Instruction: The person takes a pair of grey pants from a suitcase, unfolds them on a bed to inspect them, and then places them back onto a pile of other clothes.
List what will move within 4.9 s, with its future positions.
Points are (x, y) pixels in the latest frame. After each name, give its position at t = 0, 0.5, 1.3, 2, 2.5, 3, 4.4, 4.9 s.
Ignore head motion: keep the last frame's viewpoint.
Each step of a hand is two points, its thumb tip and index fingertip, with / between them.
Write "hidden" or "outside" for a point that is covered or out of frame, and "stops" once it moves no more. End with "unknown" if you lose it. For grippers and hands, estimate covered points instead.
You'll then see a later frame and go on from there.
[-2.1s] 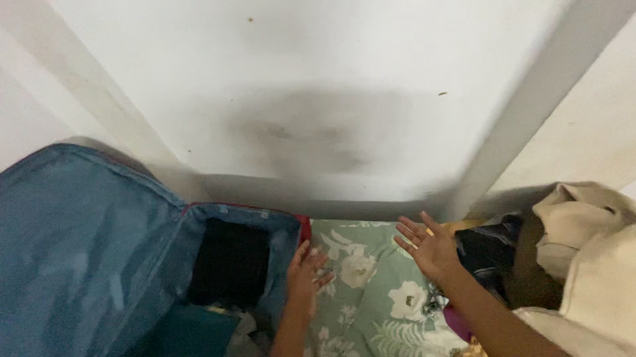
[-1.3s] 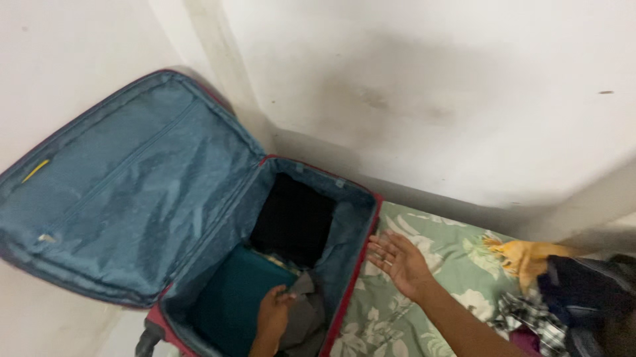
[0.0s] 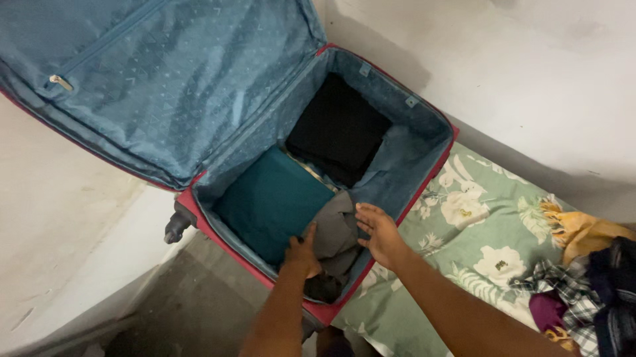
grey buttoned garment: (336, 236) (336, 229) (358, 224) (545, 255) outside (627, 355) outside outside
left hand: (319, 272)/(312, 224) (325, 270)/(316, 232) (327, 233)/(322, 202) (419, 232)/(404, 196) (474, 266)/(457, 225) (454, 236)/(432, 228) (510, 279)/(489, 230) (518, 275)/(469, 252)
right hand: (359, 206)/(361, 206) (365, 211)/(363, 210) (399, 218)/(387, 216) (512, 228)/(445, 208) (509, 282)/(488, 263) (508, 301)/(495, 283) (561, 308)/(527, 288) (547, 304)/(537, 288)

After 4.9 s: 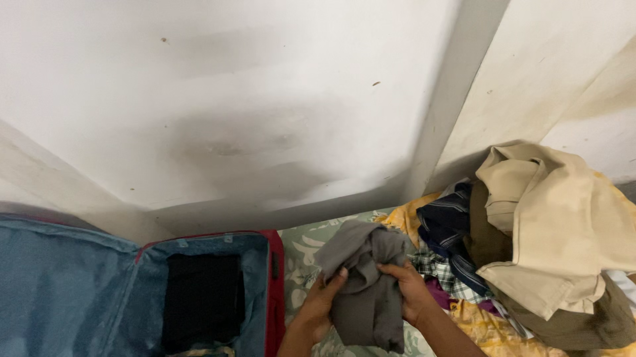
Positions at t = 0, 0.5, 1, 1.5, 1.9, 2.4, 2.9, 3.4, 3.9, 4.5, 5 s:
grey buttoned garment: (365, 283) (343, 278) (345, 278) (345, 283) (351, 290) (358, 294) (353, 297) (343, 292) (333, 276) (351, 267) (364, 270)
left hand: (347, 267)/(332, 272) (320, 280)/(313, 253) (320, 289)/(322, 264) (321, 295)/(326, 271) (304, 290)/(319, 267) (308, 333)/(317, 308) (314, 290)/(307, 297) (321, 253)/(322, 258) (306, 234)/(318, 232) (266, 235)/(263, 239) (261, 236)/(253, 247)
right hand: (381, 265)/(378, 255) (375, 258)/(391, 224) (404, 234)/(397, 229) (409, 248)/(409, 233) (411, 246)/(408, 234) (414, 243)/(413, 231) (410, 240)/(404, 238) (374, 270)/(377, 235) (384, 265)/(369, 247) (393, 214)/(381, 220) (381, 230)/(387, 239)

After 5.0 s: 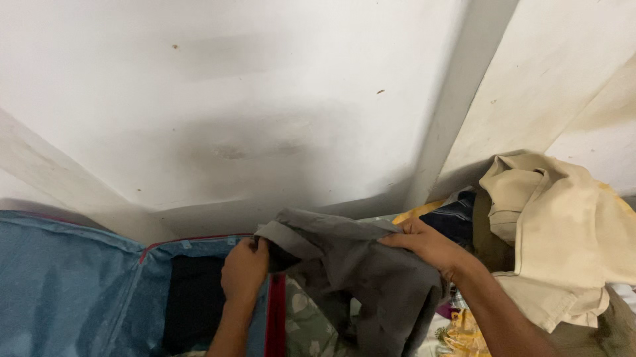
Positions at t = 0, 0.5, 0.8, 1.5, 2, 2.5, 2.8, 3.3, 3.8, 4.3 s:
grey buttoned garment: (366, 276) (361, 277) (359, 276) (350, 284) (352, 289) (349, 288) (352, 299) (360, 304) (361, 303) (361, 298)
left hand: (265, 237)/(257, 248) (276, 252)/(288, 255) (283, 250)/(305, 251) (298, 225)/(326, 231) (330, 240)/(344, 228) (335, 251)/(322, 219) (360, 290)/(336, 246) (357, 298)/(346, 292) (356, 287)/(358, 295) (354, 285)/(356, 296)
right hand: (384, 237)/(389, 245) (365, 253)/(395, 264) (377, 242)/(392, 259) (369, 256)/(372, 253) (339, 279)/(345, 270) (358, 276)/(354, 269) (362, 274)/(359, 276) (363, 278)/(360, 280) (355, 280)/(360, 286) (356, 280)/(356, 284)

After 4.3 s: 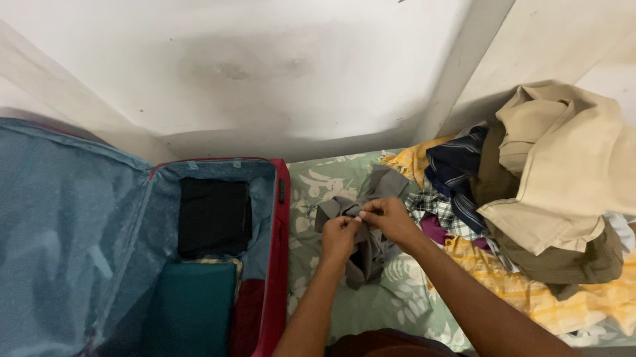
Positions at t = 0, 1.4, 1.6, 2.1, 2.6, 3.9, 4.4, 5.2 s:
left hand: (359, 217)/(360, 228) (368, 249)/(354, 246) (361, 281)/(346, 263) (336, 271)/(324, 247) (364, 257)/(344, 236) (357, 225)/(359, 237) (359, 228)/(361, 234) (370, 250)/(346, 250)
right hand: (361, 214)/(361, 218) (385, 201)/(385, 202) (391, 193)/(390, 194) (409, 173)/(404, 174) (390, 184)/(388, 185) (364, 224)/(366, 226) (366, 224)/(367, 229) (386, 203)/(384, 206)

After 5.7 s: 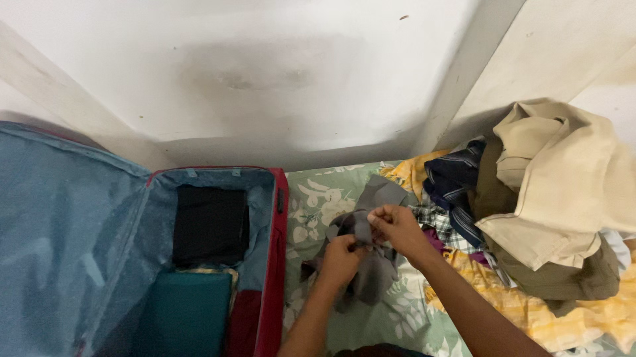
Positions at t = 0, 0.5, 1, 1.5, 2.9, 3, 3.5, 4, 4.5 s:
grey buttoned garment: (366, 248) (359, 244) (359, 239) (358, 239) (356, 243) (356, 243) (352, 241) stops
left hand: (369, 246)/(366, 249) (361, 232)/(358, 243) (367, 240)/(362, 255) (366, 244)/(364, 254) (371, 253)/(359, 256) (369, 252)/(361, 258) (358, 241)/(360, 254) (364, 249)/(357, 258) (373, 259)/(373, 256)
right hand: (371, 218)/(370, 223) (366, 238)/(364, 238) (365, 241)/(367, 246) (368, 242)/(369, 246) (376, 216)/(373, 218) (375, 218)/(374, 218) (370, 249)/(370, 249) (371, 244)/(368, 248) (385, 236)/(383, 237)

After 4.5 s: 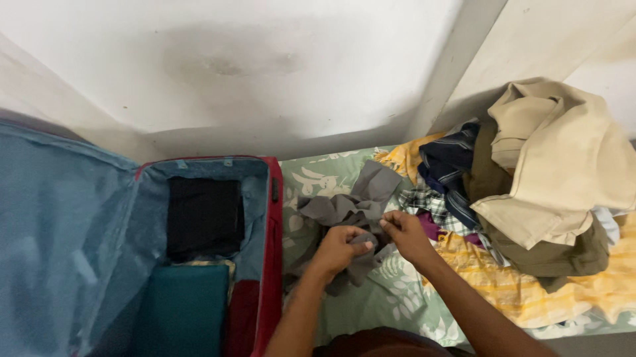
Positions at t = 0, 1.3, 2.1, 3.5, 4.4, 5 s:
grey buttoned garment: (348, 228) (347, 230) (348, 230) (354, 242) (358, 259) (355, 260)
left hand: (370, 246)/(371, 243) (365, 238)/(364, 245) (368, 243)/(366, 246) (346, 237)/(353, 256) (350, 252)/(362, 222) (318, 268)/(313, 257)
right hand: (381, 223)/(380, 224) (370, 240)/(372, 244) (372, 238)/(372, 245) (407, 195)/(402, 200) (397, 213)/(384, 221) (398, 189)/(391, 190)

